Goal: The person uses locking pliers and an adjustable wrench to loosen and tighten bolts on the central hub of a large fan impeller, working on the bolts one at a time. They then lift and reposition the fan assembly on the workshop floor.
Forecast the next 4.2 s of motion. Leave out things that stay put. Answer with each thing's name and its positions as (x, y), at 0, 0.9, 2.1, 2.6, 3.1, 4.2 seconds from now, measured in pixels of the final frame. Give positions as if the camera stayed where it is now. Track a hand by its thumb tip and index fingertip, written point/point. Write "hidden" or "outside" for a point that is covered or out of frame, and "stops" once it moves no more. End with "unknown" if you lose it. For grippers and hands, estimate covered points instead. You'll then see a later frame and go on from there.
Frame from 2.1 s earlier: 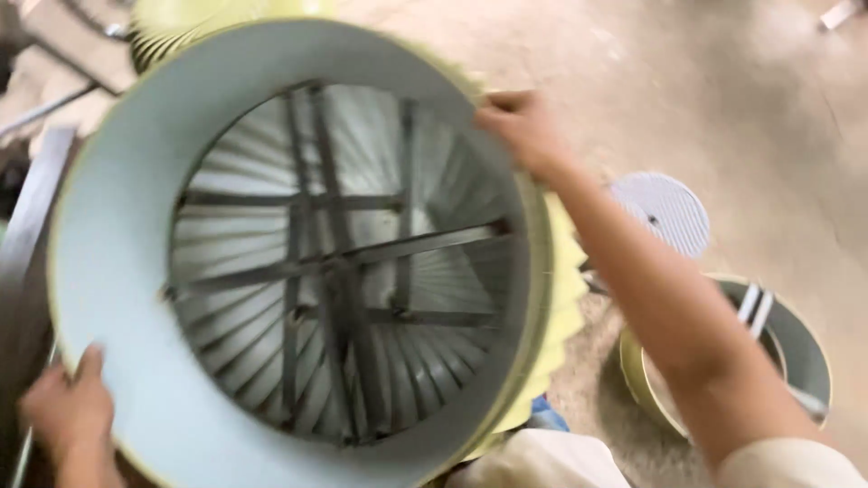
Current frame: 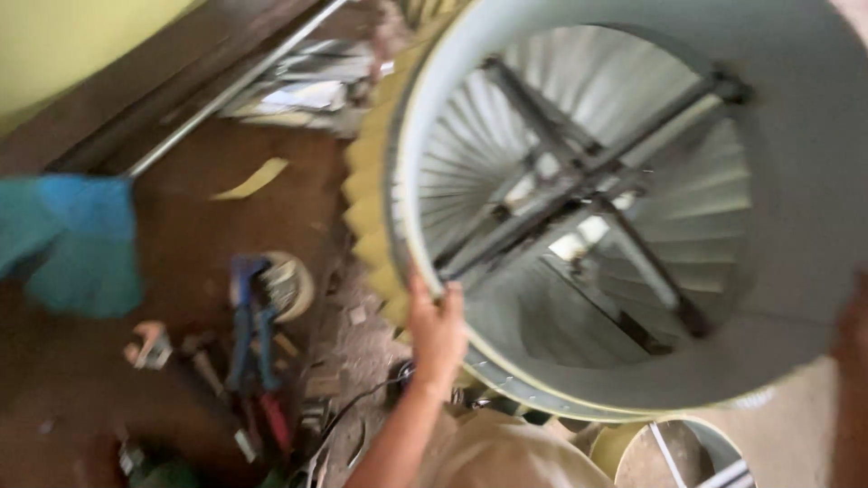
left hand: (455, 282)/(413, 246) (424, 281)/(389, 260) (373, 186)/(378, 161) (415, 255)/(359, 220) (403, 209)/(340, 177) (402, 184)/(359, 149)
right hand: (856, 280)/(850, 283) (787, 325)/(775, 348) unknown

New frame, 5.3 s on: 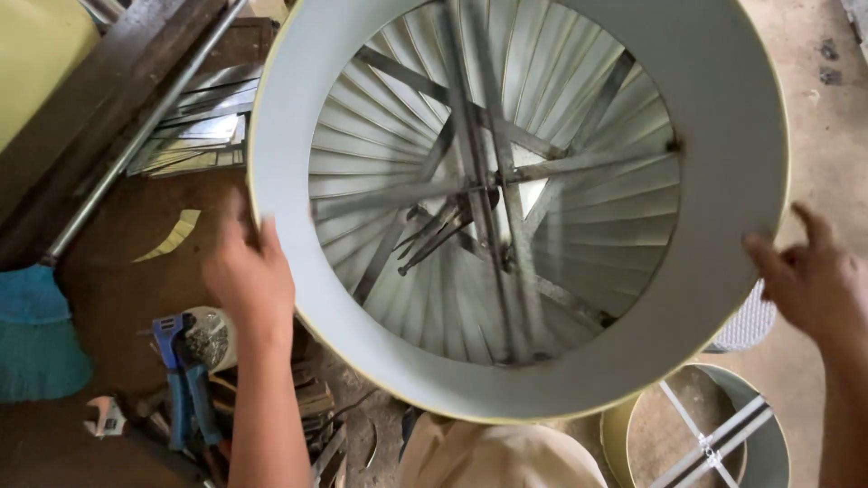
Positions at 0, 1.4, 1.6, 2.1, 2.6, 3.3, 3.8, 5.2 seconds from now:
large yellow and grey fan impeller assembly: (509, 187) (512, 184) (513, 185) (521, 183) (505, 174) (493, 175) (494, 178) (465, 204)
left hand: (277, 228)/(243, 208) (414, 390)/(368, 361) (350, 343)/(309, 310) (384, 361)/(311, 345) (292, 268)/(238, 247) (342, 324)/(318, 314) (328, 323)/(311, 312) (317, 332)/(311, 315)
right hand: (750, 249)/(797, 220) (728, 289)/(742, 298) (759, 278)/(776, 272) (771, 169)/(815, 146) unknown

